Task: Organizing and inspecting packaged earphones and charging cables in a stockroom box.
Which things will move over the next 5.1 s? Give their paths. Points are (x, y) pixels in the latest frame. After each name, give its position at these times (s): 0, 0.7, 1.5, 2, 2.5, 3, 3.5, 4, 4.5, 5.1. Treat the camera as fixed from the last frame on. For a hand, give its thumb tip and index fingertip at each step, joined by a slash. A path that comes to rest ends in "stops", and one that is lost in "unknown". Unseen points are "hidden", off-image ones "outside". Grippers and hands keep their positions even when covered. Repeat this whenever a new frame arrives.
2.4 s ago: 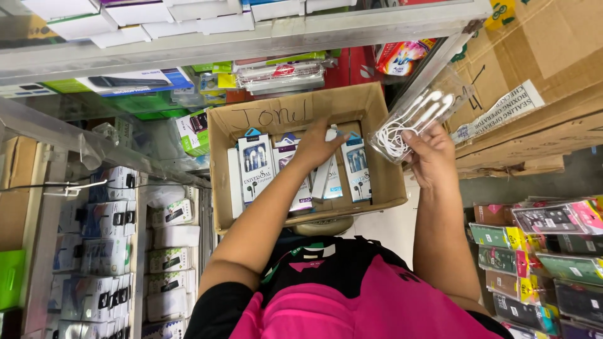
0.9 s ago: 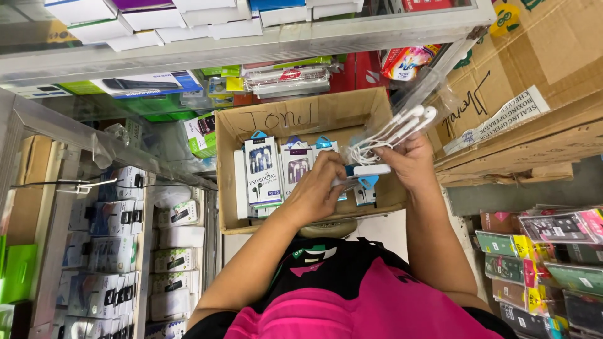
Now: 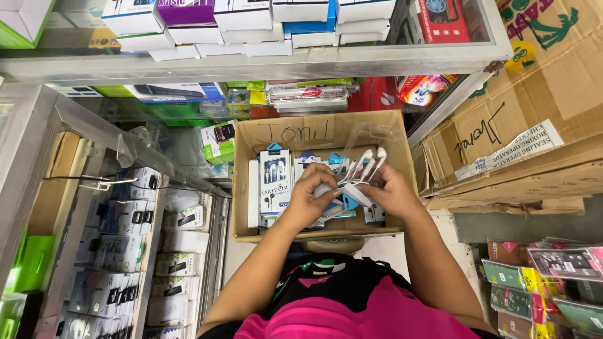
white earphones in clear plastic tray: (361, 165) (347, 164) (343, 155) (349, 152) (334, 163) (336, 167) hidden hidden hidden hidden
white earphone box with blue hang tab: (341, 193) (336, 198) (318, 186) (318, 178) (312, 175) (316, 176) (314, 174) (328, 179) (319, 183) (327, 193)
left hand: (339, 195)/(334, 188) (328, 196)/(323, 191) (335, 203)/(313, 161) (328, 186)/(314, 157) (319, 181)/(306, 152) (324, 184)/(311, 155) (321, 178)/(302, 151) (316, 173)/(329, 150) (316, 171)/(306, 152) (324, 179)/(312, 172)
right hand: (361, 188)/(361, 172) (358, 191)/(355, 183) (347, 179)/(347, 178) (341, 180)/(346, 177) (331, 190)/(330, 188) (348, 178)/(357, 160) (318, 202)/(320, 183) (319, 204)/(336, 160) (329, 185)/(331, 168) (349, 170)/(344, 170)

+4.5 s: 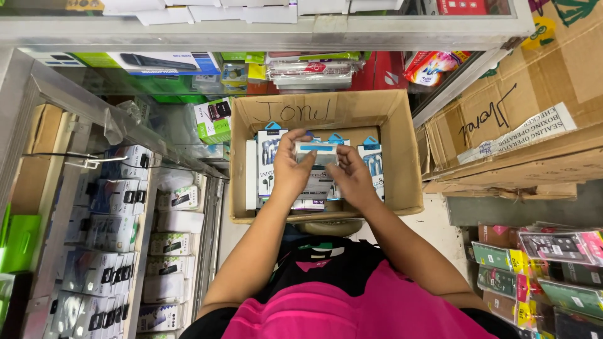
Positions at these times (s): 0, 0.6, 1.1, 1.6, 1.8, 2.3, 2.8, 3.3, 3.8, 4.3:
white earphone box with blue hang tab: (318, 165) (326, 175) (328, 177) (329, 179) (329, 180) (327, 184) (325, 182) (323, 181) (320, 182) (319, 176)
left hand: (315, 153)/(305, 132) (324, 161)/(312, 153) (321, 175)/(324, 166) (327, 173)/(326, 159) (325, 173)/(325, 161) (325, 173)/(325, 162) (323, 173)/(323, 158) (322, 169)/(321, 157) (320, 166)/(319, 152) (313, 157)/(310, 153)
right hand: (329, 167)/(331, 150) (349, 152)/(344, 151) (346, 156)/(347, 153) (345, 158)/(347, 157) (344, 162)/(345, 158) (339, 172)/(342, 161) (338, 168)/(339, 153) (333, 168)/(336, 153) (335, 165)/(335, 156) (315, 190)/(335, 137)

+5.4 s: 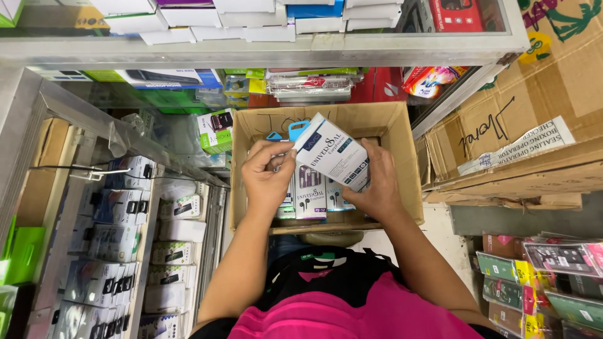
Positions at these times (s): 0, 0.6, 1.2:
white earphone box with blue hang tab: (334, 153) (336, 156) (325, 163)
left hand: (295, 153)/(293, 144) (300, 161)/(301, 152) (320, 163)/(302, 143)
right hand: (346, 186)/(365, 139) (345, 188)/(363, 141) (339, 192)/(338, 160)

